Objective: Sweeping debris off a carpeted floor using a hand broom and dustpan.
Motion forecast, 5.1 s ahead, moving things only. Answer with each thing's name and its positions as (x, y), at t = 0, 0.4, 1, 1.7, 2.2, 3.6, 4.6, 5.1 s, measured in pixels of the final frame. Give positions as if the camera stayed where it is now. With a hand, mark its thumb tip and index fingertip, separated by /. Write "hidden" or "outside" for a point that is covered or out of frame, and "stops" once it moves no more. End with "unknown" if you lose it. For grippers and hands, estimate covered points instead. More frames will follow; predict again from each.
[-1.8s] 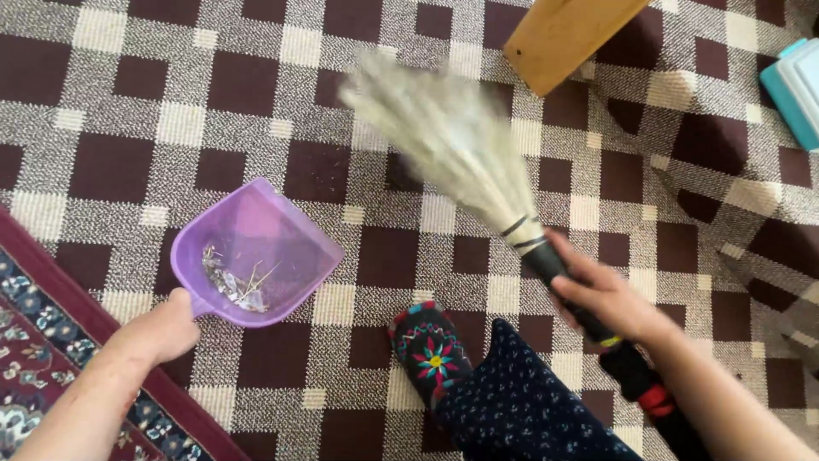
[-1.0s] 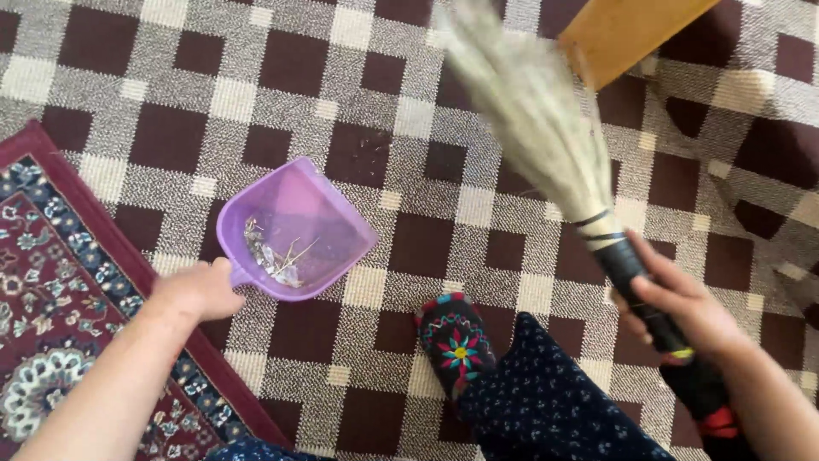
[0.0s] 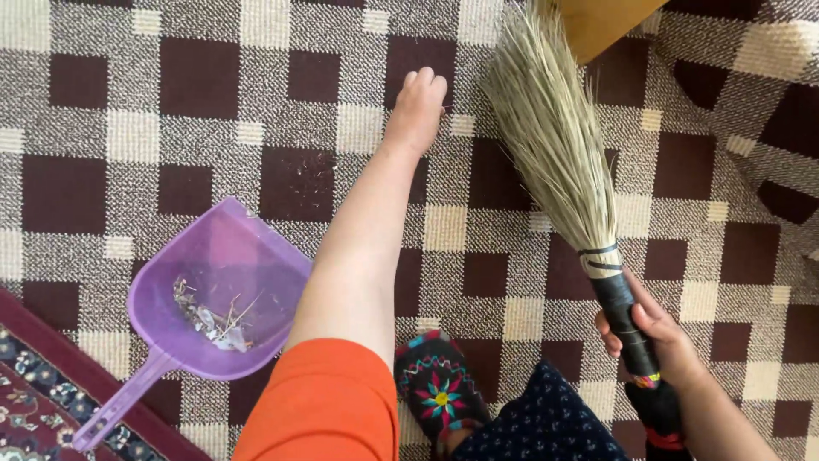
straw hand broom with black handle: (589, 230) (582, 237) (578, 218) (575, 214) (581, 207) (599, 208) (579, 204) (551, 202)
left hand: (437, 103)/(439, 94) (431, 99)/(435, 93) (204, 263)/(197, 259) (196, 318)/(194, 309) (100, 276)/(99, 279) (88, 196)/(93, 192) (160, 301)/(155, 292) (33, 261)/(23, 262)
right hand: (637, 304)/(611, 265) (626, 308)/(602, 270) (622, 300)/(596, 277) (620, 299)/(601, 271) (627, 290)/(611, 266) (655, 297)/(642, 266) (620, 291)/(607, 265) unknown

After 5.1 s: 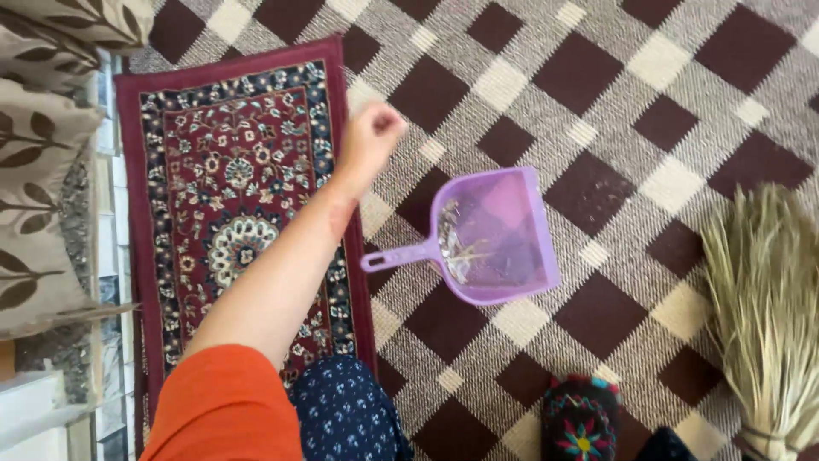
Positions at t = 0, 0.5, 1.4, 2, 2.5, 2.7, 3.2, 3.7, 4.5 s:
purple plastic dustpan: (489, 238) (489, 238) (489, 238) (489, 238) (489, 238) (489, 238) (488, 231) (461, 144) (490, 206)
straw hand broom with black handle: (777, 363) (753, 340) (759, 395) (752, 377) (752, 380) (751, 381) (752, 378) (753, 374) (754, 386)
left hand: (401, 127)/(396, 123) (348, 74)/(345, 67) (483, 220)/(483, 203) (494, 248)/(491, 244) (491, 244)/(487, 244) (489, 242)/(484, 237) (432, 288)/(411, 243) (410, 240)/(397, 226) (411, 251)/(402, 237)

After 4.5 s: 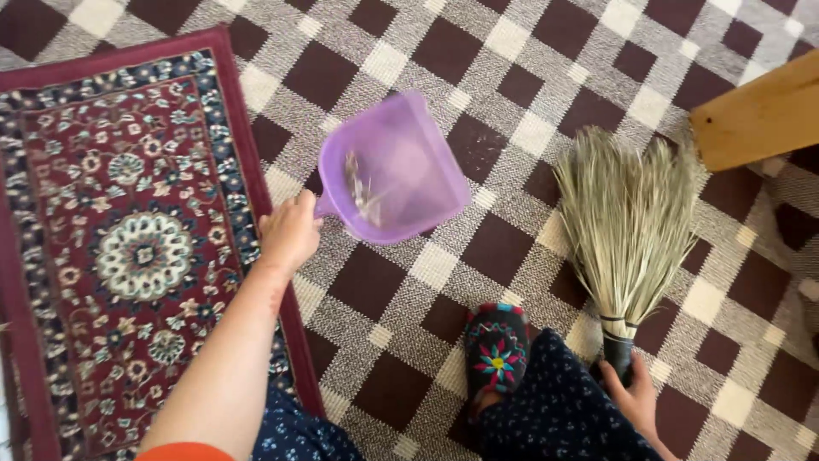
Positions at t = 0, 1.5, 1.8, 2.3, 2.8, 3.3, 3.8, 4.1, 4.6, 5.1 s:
purple plastic dustpan: (389, 170) (392, 184) (401, 189) (402, 190) (396, 206) (374, 185) (369, 185) (373, 186) (369, 189) (345, 188)
straw hand broom with black handle: (621, 289) (537, 277) (707, 253) (554, 286) (599, 277) (661, 167) (563, 250) (664, 180) (616, 218) (527, 273)
left hand: (319, 218)/(308, 206) (325, 209)/(325, 200) (330, 211)/(329, 204) (332, 215)/(330, 203) (327, 226)/(324, 217) (304, 207)/(302, 201) (299, 208)/(299, 205) (301, 208)/(300, 207) (296, 209)/(293, 210) (295, 217)/(295, 212)
right hand: (605, 364)/(616, 354) (594, 362)/(595, 307) (723, 362)/(765, 297) (590, 382)/(609, 356) (617, 374)/(642, 348) (670, 265)/(704, 238) (623, 337)/(633, 302) (672, 272)/(697, 245) (649, 321)/(663, 281) (590, 376)/(591, 331)

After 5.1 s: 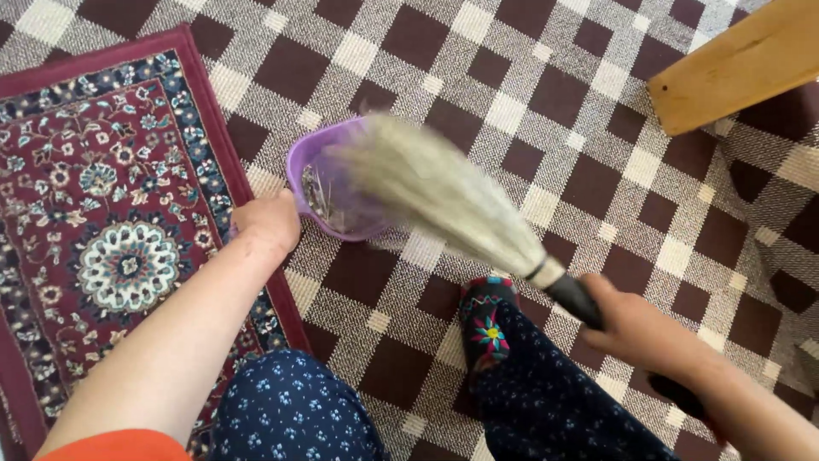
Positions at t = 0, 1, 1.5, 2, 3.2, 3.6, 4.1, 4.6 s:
purple plastic dustpan: (328, 182) (355, 215) (355, 216) (357, 217) (350, 207) (343, 197) stops
straw hand broom with black handle: (512, 243) (549, 298) (680, 273) (690, 273) (667, 199) (549, 229) (592, 210) (689, 165)
left hand: (281, 213)/(281, 209) (285, 239)/(285, 237) (285, 241)/(285, 240) (286, 251)/(285, 241) (283, 252)/(280, 241) (276, 238)/(273, 230) (277, 236)/(275, 230) (276, 244)/(273, 231)
right hand: (579, 331)/(576, 290) (603, 392)/(614, 359) (673, 356)/(702, 337) (699, 376)/(722, 351) (675, 290)/(703, 264) (602, 308)/(607, 277) (618, 291)/(635, 265) (693, 257)/(723, 232)

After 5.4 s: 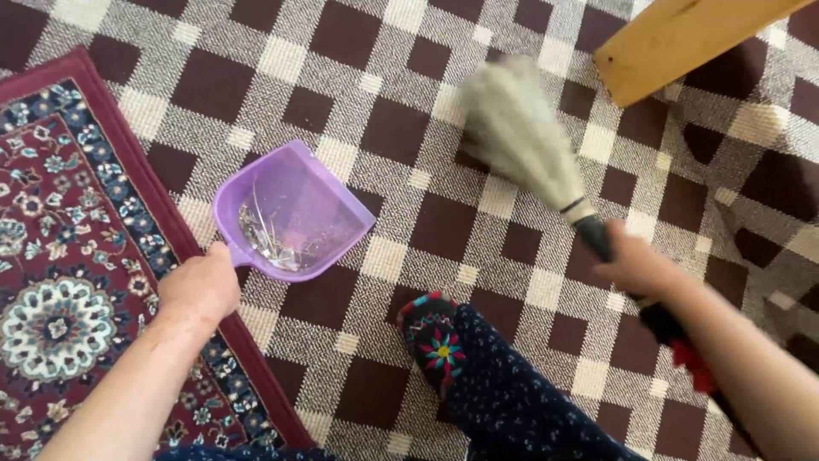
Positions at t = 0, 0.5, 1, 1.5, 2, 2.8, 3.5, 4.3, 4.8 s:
purple plastic dustpan: (289, 214) (266, 205) (255, 195) (253, 191) (256, 197) (240, 217) (259, 249) (263, 261) (103, 199)
straw hand broom with black handle: (563, 187) (603, 120) (511, 168) (456, 134) (495, 116) (438, 136) (485, 255) (476, 292) (504, 232)
left hand: (219, 280)/(216, 267) (196, 265)/(193, 253) (185, 256)/(179, 241) (183, 248)/(181, 233) (182, 255)/(183, 234) (181, 289)/(174, 273) (175, 309)/(180, 299) (200, 326)/(194, 314) (152, 300)/(131, 292)
right hand: (600, 274)/(608, 240) (614, 204)/(638, 174) (569, 247)/(577, 209) (515, 200)/(517, 169) (543, 202)/(549, 163) (502, 201)/(501, 168) (551, 327)/(552, 292) (550, 361)/(535, 327) (548, 319)/(554, 280)

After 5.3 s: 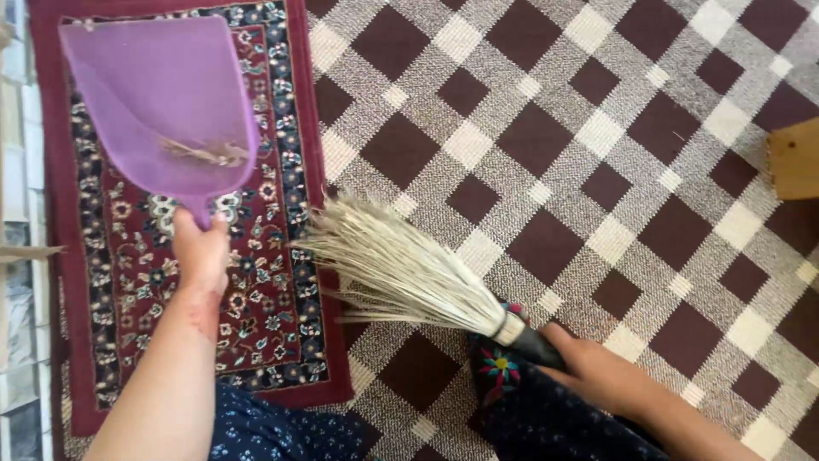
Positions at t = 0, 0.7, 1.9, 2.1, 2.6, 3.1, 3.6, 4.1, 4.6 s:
purple plastic dustpan: (169, 113) (151, 104) (203, 94) (199, 75) (316, 62) (419, 97) (528, 137) (526, 136) (522, 120)
straw hand broom with black handle: (473, 307) (450, 222) (590, 186) (656, 219) (520, 219) (700, 255) (757, 196) (803, 225) (745, 217)
left hand: (223, 216)/(208, 207) (218, 208)/(204, 205) (244, 197)/(231, 193) (264, 184)/(246, 168) (328, 168)/(312, 154) (373, 176)/(359, 161) (467, 124)/(460, 131) (456, 137)/(456, 127) (457, 132)/(449, 117)
right hand: (547, 367)/(545, 338) (496, 293)/(483, 283) (609, 243)/(617, 214) (683, 290)/(689, 254) (558, 290)/(558, 250) (727, 339)/(735, 298) (747, 280)/(776, 226) (793, 326)/outside (754, 316)/(782, 262)

